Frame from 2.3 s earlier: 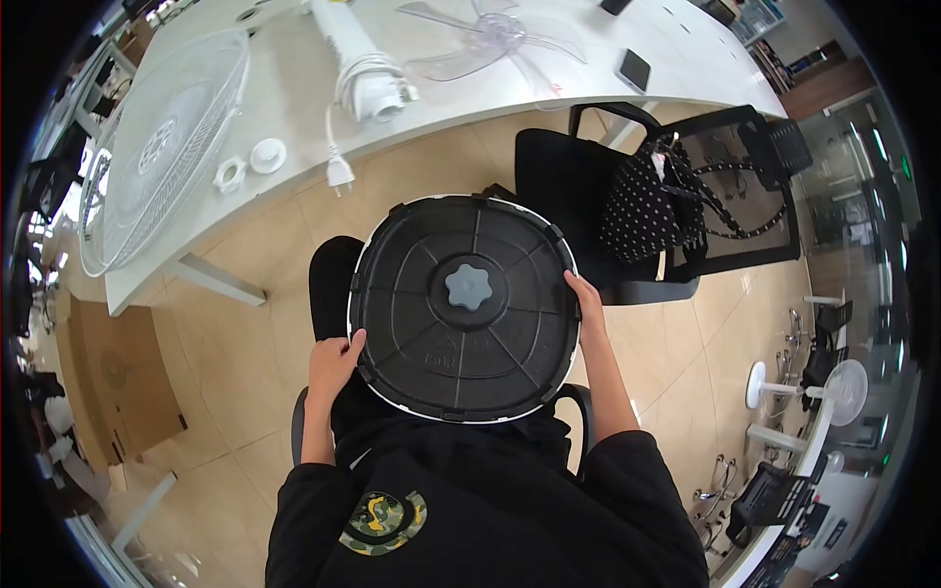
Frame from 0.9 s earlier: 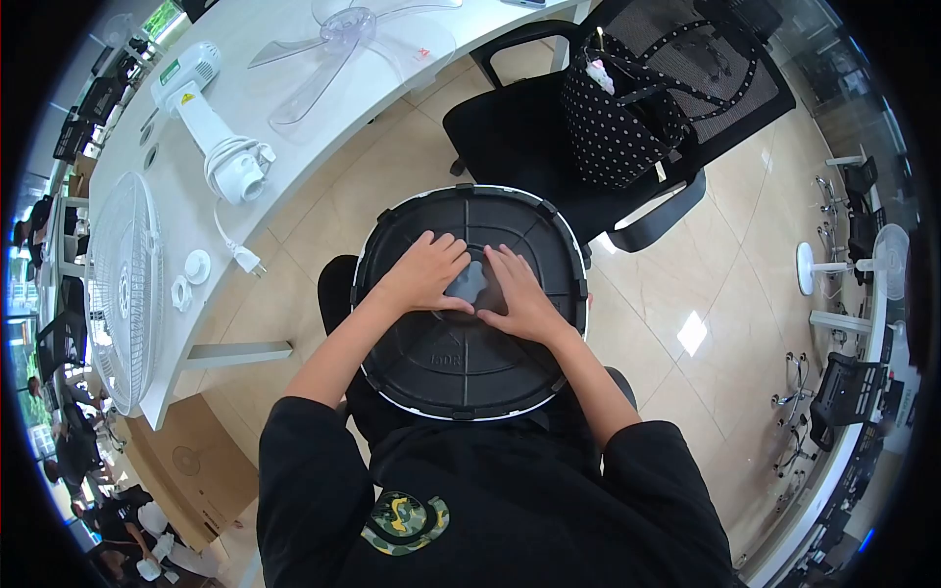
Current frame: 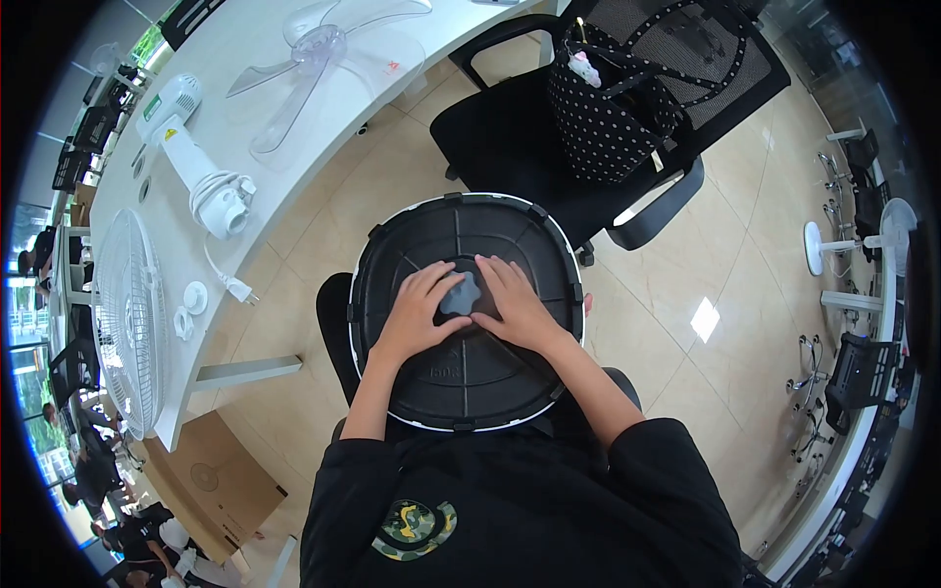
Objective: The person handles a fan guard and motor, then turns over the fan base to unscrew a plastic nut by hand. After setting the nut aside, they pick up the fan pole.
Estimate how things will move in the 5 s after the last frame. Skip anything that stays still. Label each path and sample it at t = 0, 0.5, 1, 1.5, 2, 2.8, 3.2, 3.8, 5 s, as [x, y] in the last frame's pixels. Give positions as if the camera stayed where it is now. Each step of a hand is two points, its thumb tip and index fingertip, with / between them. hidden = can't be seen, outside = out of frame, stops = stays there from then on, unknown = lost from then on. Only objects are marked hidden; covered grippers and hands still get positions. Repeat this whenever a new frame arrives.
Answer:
fan base, white top with black underside: [466, 310] [463, 312] [463, 309] [463, 311] [464, 310] [460, 310] [453, 315] [448, 316] [457, 317]
left hand: [464, 318]/[459, 273] [473, 312]/[452, 272] [468, 328]/[439, 297] [470, 315]/[470, 272] [477, 294]/[456, 268] [475, 312]/[469, 279] [476, 297]/[455, 271] [444, 294]/[425, 275] [472, 317]/[457, 279]

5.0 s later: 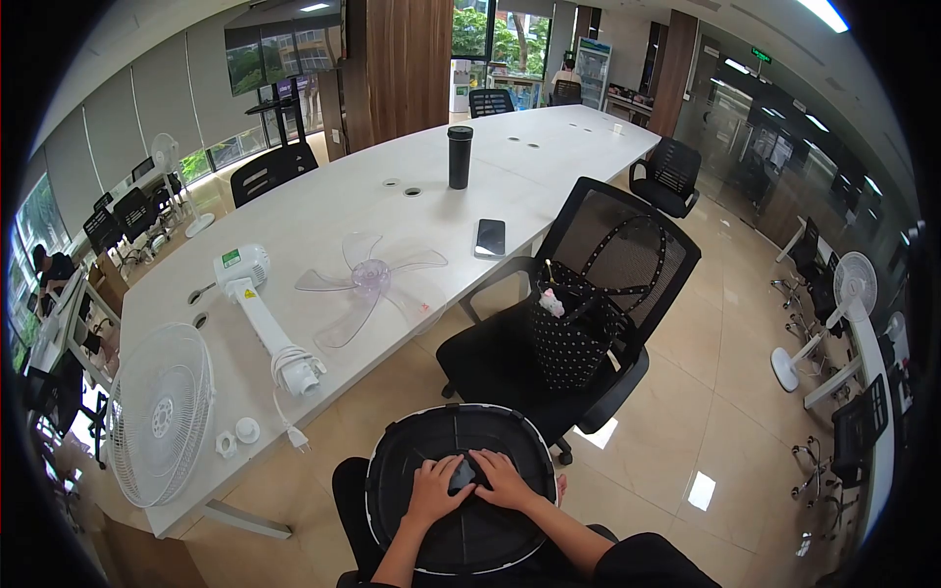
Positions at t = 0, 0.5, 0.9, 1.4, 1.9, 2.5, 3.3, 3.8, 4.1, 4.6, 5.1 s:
left hand: [473, 486]/[462, 460] [471, 483]/[449, 464] [469, 483]/[463, 456] [463, 481]/[447, 465] [472, 484]/[466, 459] [468, 482]/[444, 468] [471, 471]/[452, 456] [464, 490]/[458, 455] stops
right hand: [476, 488]/[472, 452] [477, 487]/[472, 452] [476, 487]/[470, 450] [478, 486]/[472, 449] [477, 486]/[472, 449] [478, 486]/[472, 449] [478, 483]/[472, 446] [480, 482]/[471, 446] [481, 482]/[472, 446] [479, 481]/[471, 445] [484, 468]/[476, 441]

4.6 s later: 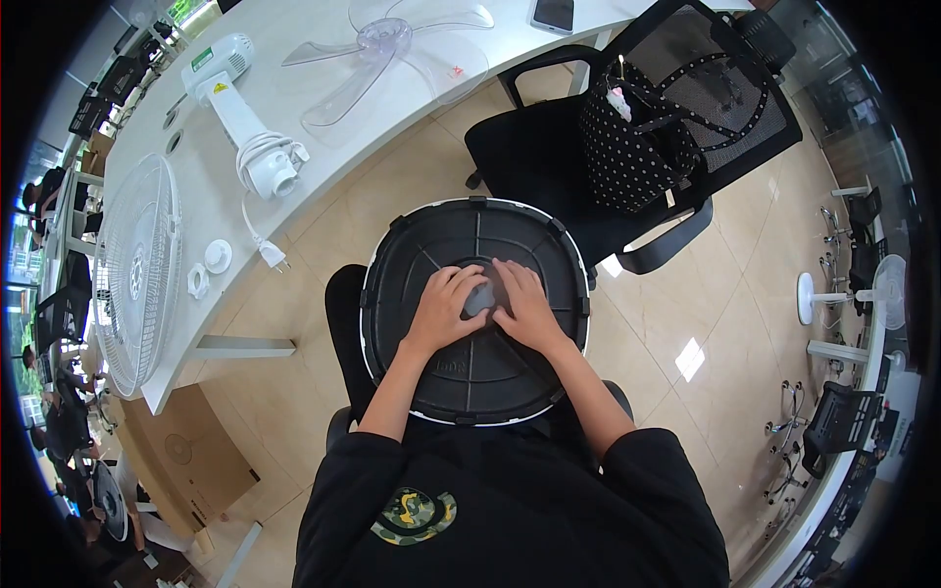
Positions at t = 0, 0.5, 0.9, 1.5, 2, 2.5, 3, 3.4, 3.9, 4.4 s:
fan base, white top with black underside: [473, 310] [473, 310] [474, 309] [466, 299] [484, 271] [505, 259] [506, 246] [493, 237] [473, 238] [473, 230]
gray star-shaped plastic nut: [478, 295] [478, 293] [473, 293] [460, 285] [479, 253] [503, 242] [506, 234] [493, 225] [472, 225] [471, 215]
left hand: [483, 314]/[484, 280] [485, 314]/[482, 277] [393, 254]/[370, 241] [378, 265]/[367, 254] [399, 247]/[386, 233] [424, 232]/[416, 218] [430, 219]/[417, 203] [418, 215]/[403, 200] [400, 220]/[381, 209] [400, 211]/[377, 201]
right hand: [501, 309]/[498, 261] [510, 294]/[506, 257] [572, 285]/[578, 274] [561, 264]/[563, 248] [570, 231]/[571, 218] [583, 229]/[582, 219] [581, 223]/[586, 215] [569, 211]/[575, 202] [547, 208]/[555, 203] [468, 269]/[506, 232]

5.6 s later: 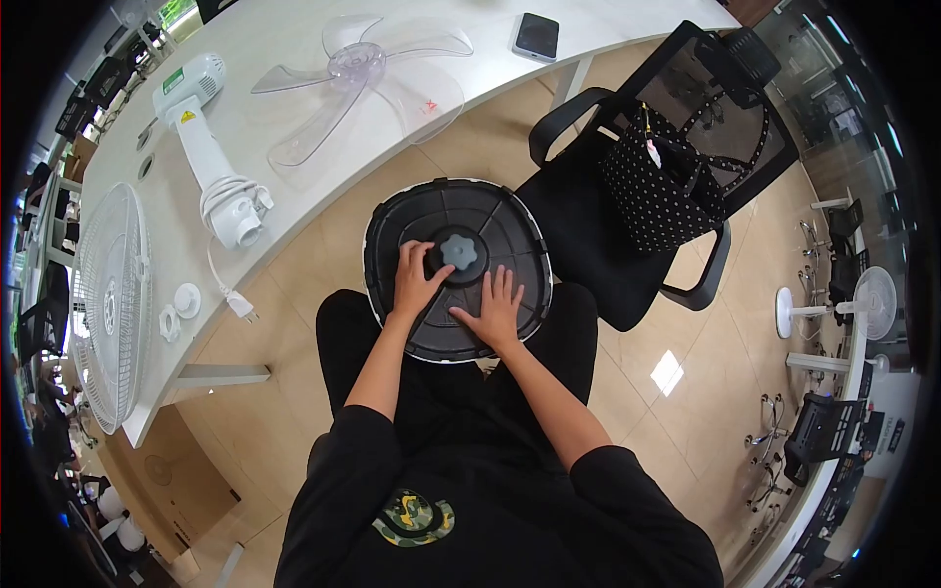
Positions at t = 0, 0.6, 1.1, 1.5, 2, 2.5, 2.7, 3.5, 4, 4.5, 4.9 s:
left hand: [453, 271]/[433, 247] [456, 273]/[437, 260] [457, 273]/[434, 249] [454, 276]/[436, 260] [453, 274]/[431, 271] [460, 273]/[436, 233] [455, 273]/[436, 264] [470, 274]/[456, 225] [475, 268]/[462, 228] [467, 264]/[448, 228] [449, 262]/[426, 254]

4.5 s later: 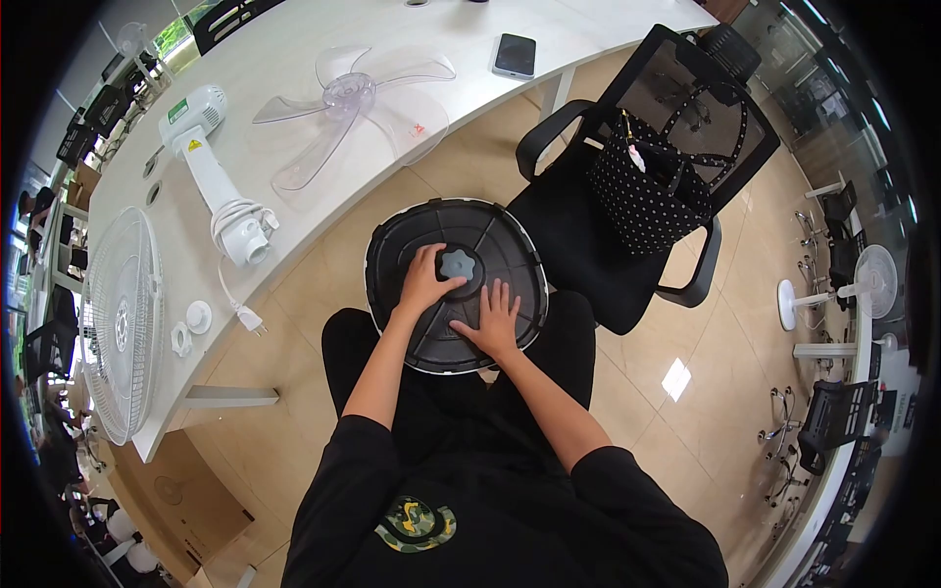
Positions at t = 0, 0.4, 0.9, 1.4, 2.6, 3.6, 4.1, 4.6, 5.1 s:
gray star-shaped plastic nut: [457, 266] [458, 264] [462, 265] [455, 252] [204, 270] stops
left hand: [463, 278]/[444, 245] [447, 276]/[424, 270] [468, 285]/[469, 256] [465, 265]/[443, 234] [214, 288]/[183, 258] [379, 274]/[370, 269] [376, 279]/[371, 274] [377, 277]/[371, 274] [351, 277]/[372, 272]

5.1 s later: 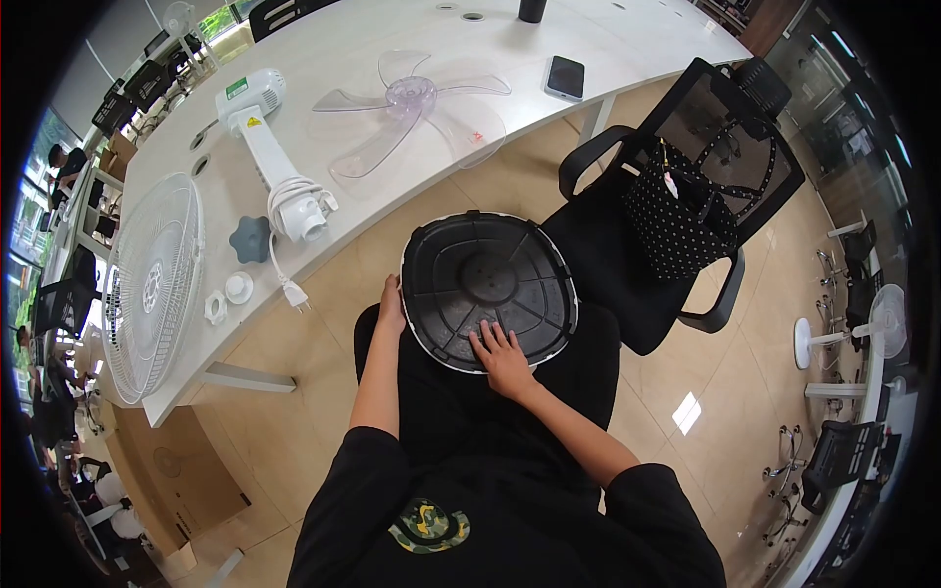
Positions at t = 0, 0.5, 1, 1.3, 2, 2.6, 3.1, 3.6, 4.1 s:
fan base, white top with black underside: [488, 291] [481, 301] [478, 299] [486, 291] [625, 310] [645, 299] [648, 307] [644, 313] [638, 308]
white fan pole: hidden hidden [468, 332] [471, 326] [470, 320] [402, 342] [197, 336] [193, 285] [235, 246]
left hand: [390, 273]/[410, 271] [442, 288]/[463, 283] [450, 296]/[465, 292] [453, 297]/[467, 306] [468, 316]/[466, 309] [355, 453]/[352, 403] [195, 562]/[141, 501] [194, 383]/[168, 335] [243, 307]/[219, 271]
right hand: [491, 364]/[473, 333] [501, 360]/[469, 328] [511, 337]/[480, 316] [532, 313]/[520, 288] [709, 328]/[700, 291] [726, 295]/[723, 259] [725, 309]/[722, 270] [724, 319]/[717, 279] [719, 316]/[709, 279]

